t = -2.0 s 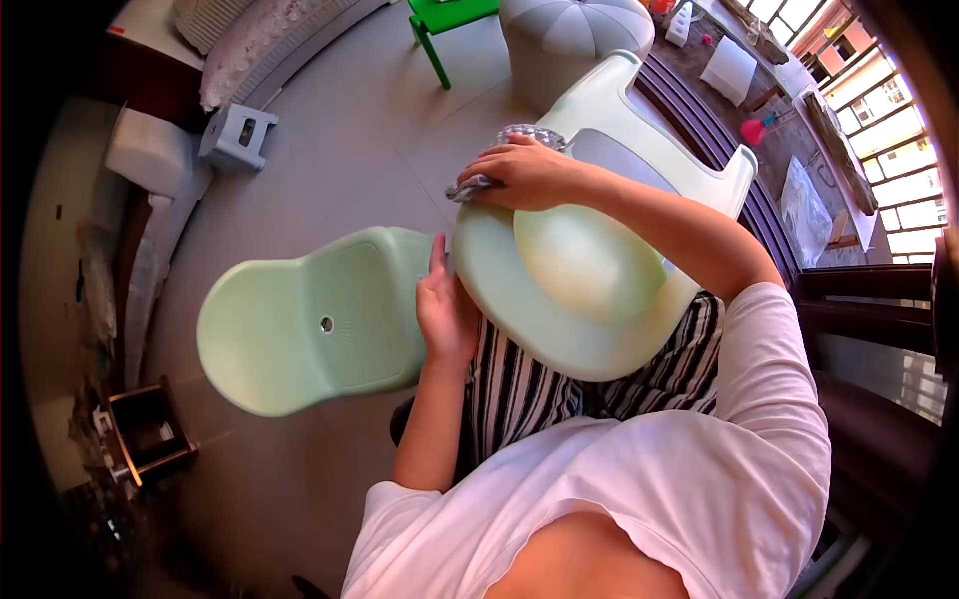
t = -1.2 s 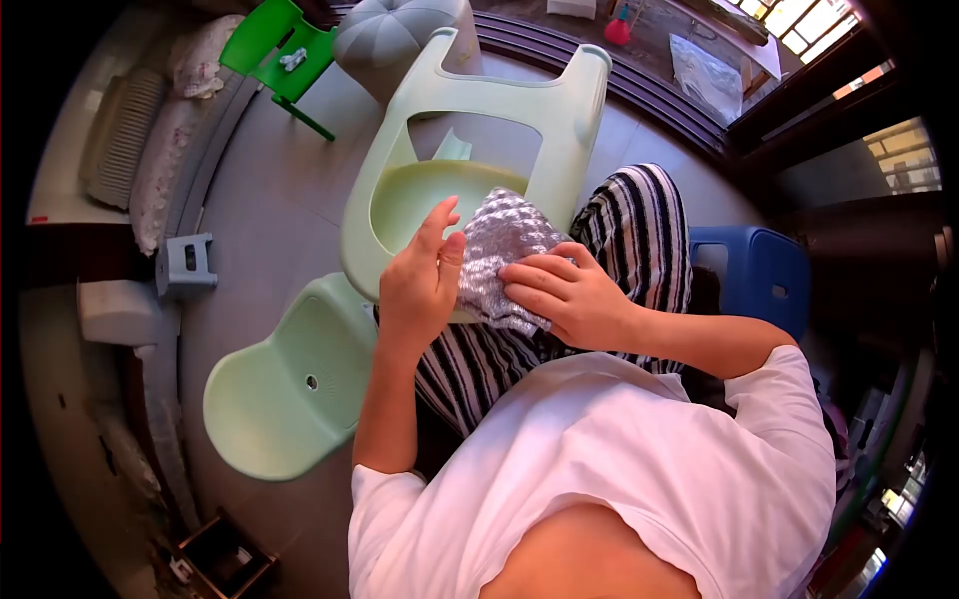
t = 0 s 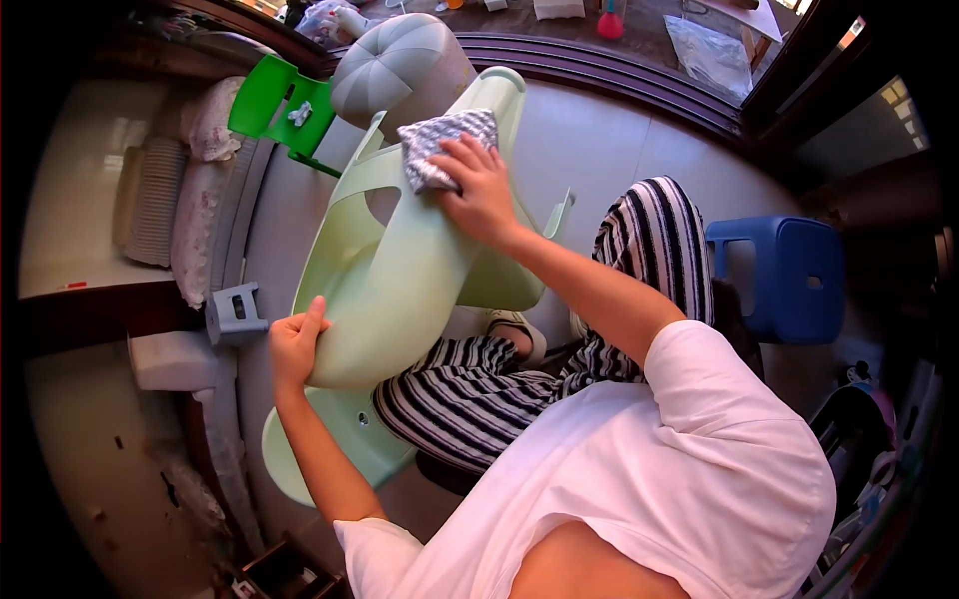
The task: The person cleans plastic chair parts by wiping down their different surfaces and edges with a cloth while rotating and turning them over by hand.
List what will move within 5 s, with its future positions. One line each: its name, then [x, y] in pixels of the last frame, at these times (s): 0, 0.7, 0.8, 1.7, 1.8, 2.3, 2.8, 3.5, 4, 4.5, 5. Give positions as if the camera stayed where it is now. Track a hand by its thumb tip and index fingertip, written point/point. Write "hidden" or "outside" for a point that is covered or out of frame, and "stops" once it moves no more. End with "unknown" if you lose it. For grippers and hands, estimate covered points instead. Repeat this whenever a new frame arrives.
light green plastic chair: [420, 255] [402, 223] [399, 209] [408, 211] [422, 182] [419, 198] [453, 164] [421, 215] [425, 232] [390, 231] [390, 222]
silver-gray cleaning cloth: [447, 147] [407, 145] [475, 132] [386, 144] [355, 188] [450, 86] [314, 205] [302, 304] [375, 220] [399, 264] [439, 254]
left hand: [317, 301]/[327, 331] [288, 277]/[301, 308] [288, 275]/[303, 305] [304, 253]/[323, 266] [307, 246]/[328, 246] [321, 201]/[355, 199] [292, 183]/[314, 168] [282, 255]/[292, 230] [292, 226]/[312, 214] [288, 233]/[302, 231] [278, 217]/[292, 217]
right hand: [440, 191]/[430, 160] [414, 193]/[404, 155] [459, 160]/[466, 134] [404, 181]/[397, 158] [391, 232]/[369, 207] [454, 107]/[439, 113] [360, 280]/[327, 249] [355, 361]/[324, 340] [402, 269]/[377, 240] [424, 280]/[420, 262] [441, 289]/[417, 269]

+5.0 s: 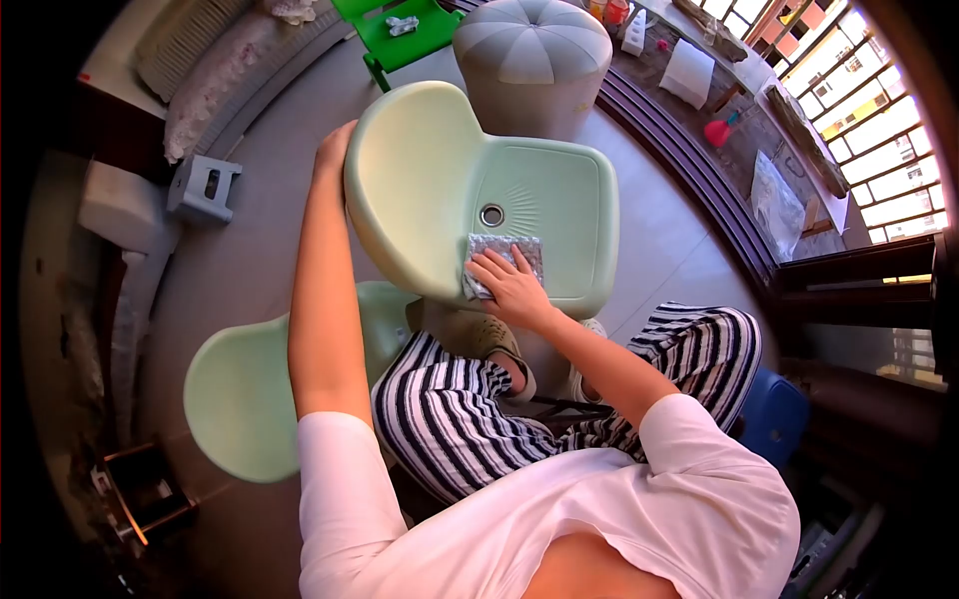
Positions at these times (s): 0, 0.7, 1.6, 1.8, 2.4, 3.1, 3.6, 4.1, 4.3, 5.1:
silver-gray cleaning cloth: [503, 264] [575, 228] [599, 164] [605, 227] [535, 160] [483, 277] [412, 84] [464, 210] [449, 256] [479, 170]
left hand: [353, 118]/[367, 128] [384, 182]/[350, 167] [387, 179]/[355, 164] [386, 178]/[352, 163] [388, 179]/[351, 162] [382, 167]/[350, 161] [356, 158]/[357, 161] [386, 180]/[355, 162] [365, 162]/[358, 162] [386, 174]/[361, 163]
right hand: [485, 299]/[473, 266] [545, 256]/[543, 225] [579, 177]/[586, 150] [590, 248]/[605, 221] [512, 185]/[512, 155] [473, 308]/[462, 273] [389, 127]/[379, 86] [444, 229]/[452, 209] [441, 295]/[440, 263] [459, 191]/[465, 168]

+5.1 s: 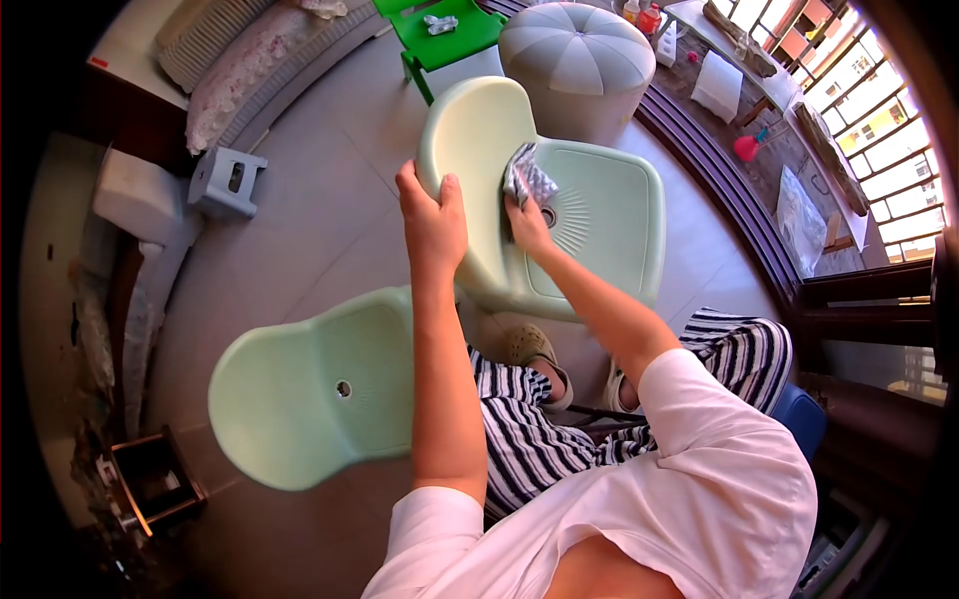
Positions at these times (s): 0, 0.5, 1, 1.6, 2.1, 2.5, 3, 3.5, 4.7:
silver-gray cleaning cloth: [527, 177] [482, 227] [551, 142] [450, 230] [531, 99] [450, 138] [483, 130] [495, 135] [500, 73]
left hand: [449, 176]/[420, 163] [429, 160]/[416, 158] [458, 184]/[420, 161] [353, 178]/[424, 154] [448, 173]/[424, 163] [443, 177]/[422, 165] [447, 175]/[423, 164] [445, 175]/[424, 166] [418, 165]/[421, 165]
right hand: [507, 197]/[513, 174] [476, 288]/[474, 237] [524, 155]/[532, 142] [454, 297]/[432, 256] [517, 97]/[520, 83] [454, 187]/[438, 148] [476, 177]/[469, 133] [482, 159]/[489, 123] [496, 68]/[492, 65]

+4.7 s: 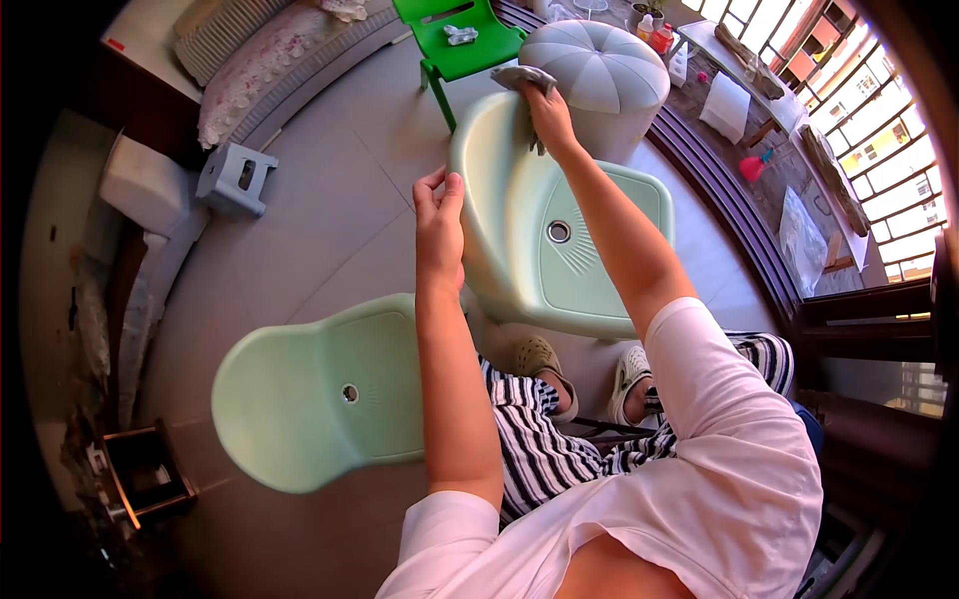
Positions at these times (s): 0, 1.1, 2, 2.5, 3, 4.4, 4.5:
silver-gray cleaning cloth: [526, 87] [532, 306] [523, 241] [542, 261] [629, 167] [659, 225] [657, 259]
left hand: [451, 172]/[451, 172] [428, 178]/[450, 169] [454, 173]/[454, 172] [488, 183]/[447, 171] stops
right hand: [523, 82]/[518, 79] [534, 338]/[528, 305] [515, 291]/[512, 245] [527, 284]/[530, 254] [604, 188]/[613, 159] [643, 248]/[659, 223] [636, 282]/[654, 257]

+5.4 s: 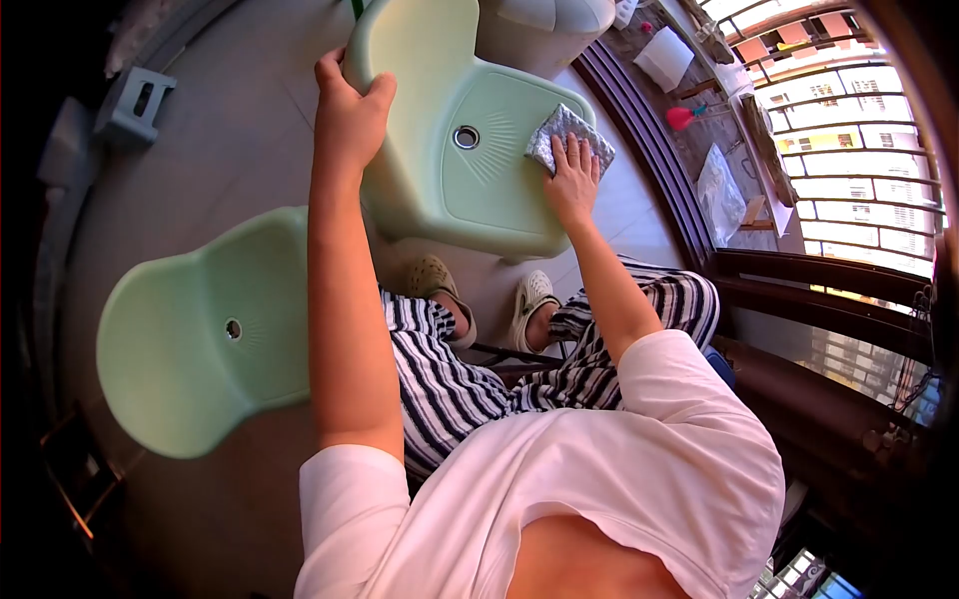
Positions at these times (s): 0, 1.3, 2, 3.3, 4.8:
light green plastic chair: [453, 132] [473, 115] [466, 126] [480, 142] [602, 192]
silver-gray cleaning cloth: [569, 142] [601, 150] [482, 222] [498, 171] [624, 91]
left hand: [389, 71]/[350, 54] [390, 68]/[347, 51] [388, 66]/[348, 50] [382, 55]/[372, 58] [527, 112]/[544, 105]
right hand: [546, 170]/[555, 137] [586, 153]/[592, 153] [473, 259]/[462, 222] [495, 201]/[494, 182] [638, 78]/[617, 64]

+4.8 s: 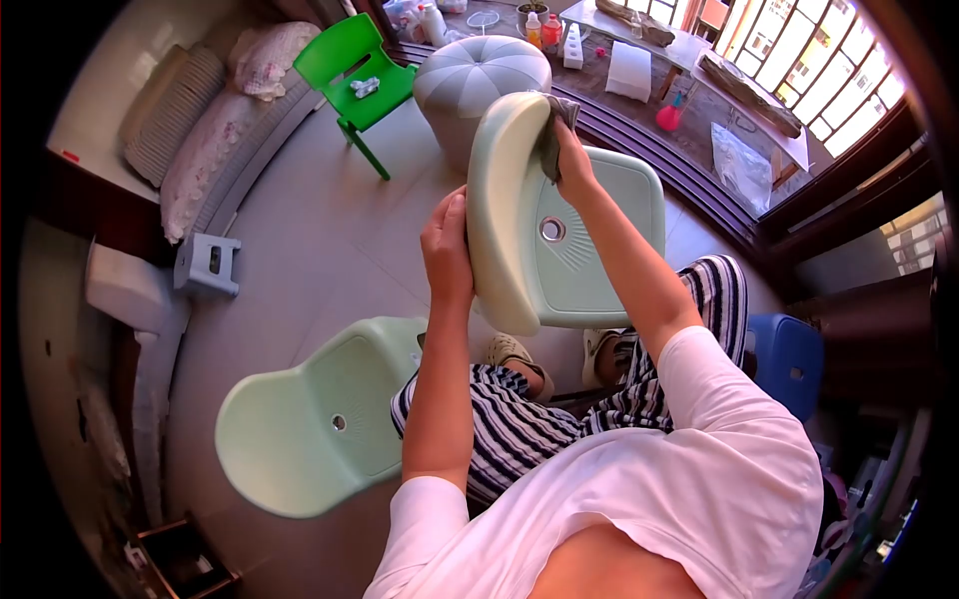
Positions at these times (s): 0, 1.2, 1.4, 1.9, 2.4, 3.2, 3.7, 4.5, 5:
light green plastic chair: [539, 222] [506, 276] [501, 271] [539, 268] [541, 274] [540, 269] [508, 244] [477, 242] [439, 252]
silver-gray cleaning cloth: [559, 132] [496, 150] [500, 161] [528, 180] [586, 159] [591, 148] [555, 172] [604, 217] [590, 215]
left hand: [454, 197]/[470, 185] [445, 308]/[414, 233] [421, 313]/[406, 229] [389, 318]/[407, 241] [320, 237]/[355, 250] [358, 276]/[368, 282] [343, 193]/[356, 221] [329, 163]/[329, 191] [267, 229]/[279, 239]
right hand: [558, 117]/[545, 114] [527, 173]/[510, 157] [526, 189]/[509, 158] [543, 209]/[529, 183] [573, 168]/[569, 155] [569, 148]/[569, 138] [535, 203]/[543, 173] [586, 238]/[593, 220] [577, 232]/[579, 216]

